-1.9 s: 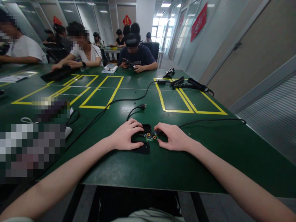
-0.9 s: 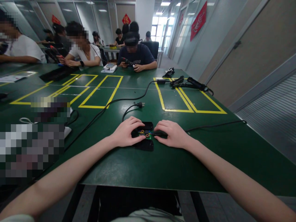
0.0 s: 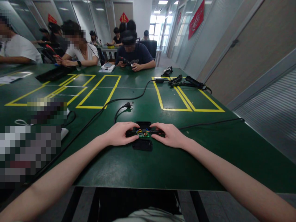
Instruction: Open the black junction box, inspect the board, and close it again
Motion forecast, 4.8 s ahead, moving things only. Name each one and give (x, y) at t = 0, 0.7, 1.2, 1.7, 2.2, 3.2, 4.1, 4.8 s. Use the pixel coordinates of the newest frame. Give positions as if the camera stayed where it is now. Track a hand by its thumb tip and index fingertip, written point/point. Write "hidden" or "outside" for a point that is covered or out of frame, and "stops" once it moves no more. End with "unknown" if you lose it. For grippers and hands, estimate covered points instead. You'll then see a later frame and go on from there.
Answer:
green circuit board with power cord: (143, 133) (143, 133) (143, 132) (142, 143) (143, 142) stops
black junction box lid: (143, 125) (143, 125) (143, 125) (143, 125) (143, 125) (143, 125) (144, 132) (145, 132)
left hand: (137, 137)/(139, 129) (138, 136)/(140, 127) (134, 127)/(125, 133) (136, 132)/(125, 139) (136, 134)/(128, 140) (139, 134)/(132, 139) (141, 152)/(146, 124) (141, 151)/(147, 127)
right hand: (152, 136)/(149, 129) (149, 140)/(147, 125) (156, 126)/(165, 134) (154, 134)/(164, 142) (155, 137)/(164, 143) (155, 139)/(152, 137) (151, 134)/(150, 136) (154, 131)/(153, 135)

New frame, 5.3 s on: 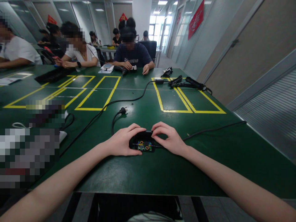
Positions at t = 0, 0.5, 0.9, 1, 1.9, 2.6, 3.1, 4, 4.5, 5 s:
green circuit board with power cord: (144, 147) hidden hidden hidden hidden hidden hidden hidden hidden (214, 113)
black junction box base: (145, 149) (150, 149) (151, 150) (151, 149) (151, 144) (149, 144) (148, 145) hidden hidden (215, 115)
black junction box lid: (144, 136) (150, 144) (150, 145) (150, 144) (151, 139) (148, 139) (148, 140) hidden hidden (211, 112)
left hand: (141, 154)/(146, 131) (146, 153)/(143, 144) (150, 156)/(151, 141) (148, 152)/(150, 141) (145, 143)/(150, 135) (147, 143)/(145, 138) (149, 145)/(145, 139) (143, 141)/(149, 133) (142, 141)/(148, 135) (142, 142)/(148, 137)
right hand: (153, 135)/(153, 139) (153, 150)/(157, 147) (154, 149)/(154, 148) (154, 148)/(153, 147) (151, 146)/(151, 140) (150, 147)/(150, 141) (149, 149)/(148, 141) unknown

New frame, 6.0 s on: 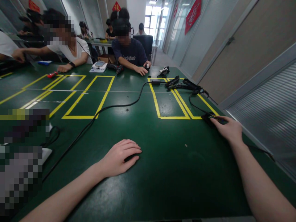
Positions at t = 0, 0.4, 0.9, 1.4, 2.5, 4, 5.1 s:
green circuit board with power cord: (212, 117) (166, 135) (165, 137) (164, 138) (154, 156) (150, 148) (148, 153)
black junction box base: (210, 120) (157, 139) (143, 151) (142, 166) (142, 166) (151, 159) (148, 154)
black junction box lid: (208, 117) (157, 131) (135, 134) (137, 134) (144, 141) (146, 136) (147, 136)
left hand: (139, 157)/(143, 155) (139, 156)/(145, 149) (139, 158)/(144, 155) (135, 152)/(138, 135) (140, 161)/(133, 162) (137, 149)/(132, 152) (134, 154)/(129, 157)
right hand: (211, 118)/(216, 117) (166, 137)/(163, 130) (163, 141)/(158, 132) (164, 142)/(158, 133) (153, 164)/(148, 152) (154, 151)/(147, 137) (159, 153)/(158, 155)

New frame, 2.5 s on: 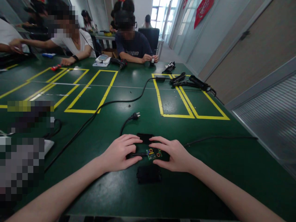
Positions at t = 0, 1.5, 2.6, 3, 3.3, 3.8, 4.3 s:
green circuit board with power cord: (154, 154) (150, 145) (149, 150) stops
black junction box base: (149, 175) (151, 156) (149, 151) stops
black junction box lid: (145, 138) (148, 133) (148, 133) (148, 133) (148, 133) (148, 133) (147, 136)
left hand: (140, 157)/(133, 158) (137, 146)/(132, 148) (134, 151)/(129, 153) (136, 148)/(137, 149) (136, 149)/(136, 151) (136, 147)/(136, 148) (140, 154)/(143, 138)
right hand: (153, 161)/(149, 149) (155, 148)/(148, 134) (159, 150)/(158, 153) (159, 146)/(158, 150) (158, 146)/(159, 152) (157, 147)/(158, 147) (158, 145)/(151, 142)

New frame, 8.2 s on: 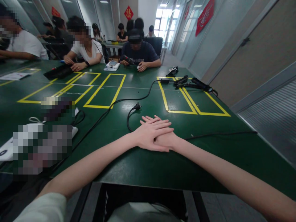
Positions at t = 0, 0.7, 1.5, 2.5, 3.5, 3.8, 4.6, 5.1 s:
green circuit board with power cord: hidden hidden hidden hidden (165, 131) (166, 133) (167, 134) (169, 125)
black junction box base: hidden (163, 132) (216, 113) hidden (153, 146) (150, 151) (148, 154) (152, 146)
black junction box lid: hidden (163, 128) (216, 110) hidden (150, 133) (144, 136) (141, 131) (147, 127)
left hand: (168, 152)/(173, 130) (148, 135)/(154, 116) (150, 136)/(155, 127) (150, 136)/(155, 129) (153, 142)/(155, 130) (152, 142)/(148, 137) (147, 149)/(139, 143) (151, 142)/(148, 136)
right hand: (147, 124)/(141, 114) (167, 135)/(159, 124) (212, 113)/(212, 109) unknown

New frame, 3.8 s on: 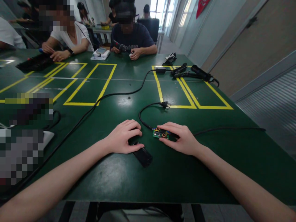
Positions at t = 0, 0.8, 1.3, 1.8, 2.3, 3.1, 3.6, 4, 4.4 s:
green circuit board with power cord: (160, 133) (161, 134) (163, 124) (142, 139) (143, 133) stops
black junction box base: (142, 155) (139, 159) (144, 149) (145, 148) (145, 148) (144, 144) stops
black junction box lid: (135, 138) (131, 132) (139, 127) (136, 127) (140, 124) (141, 123) stops
left hand: (144, 145)/(140, 138) (138, 153)/(129, 146) (143, 144)/(140, 137) (136, 142)/(130, 141) (136, 136)/(133, 132) (136, 135)/(138, 126) (136, 142)/(139, 126) (136, 138)/(139, 126) (136, 137)/(139, 126)
right hand: (160, 139)/(155, 129) (160, 139)/(155, 130) (160, 128)/(157, 121) (143, 144)/(136, 132) (146, 140)/(142, 126) (146, 140)/(144, 125) (150, 139)/(146, 126) stops

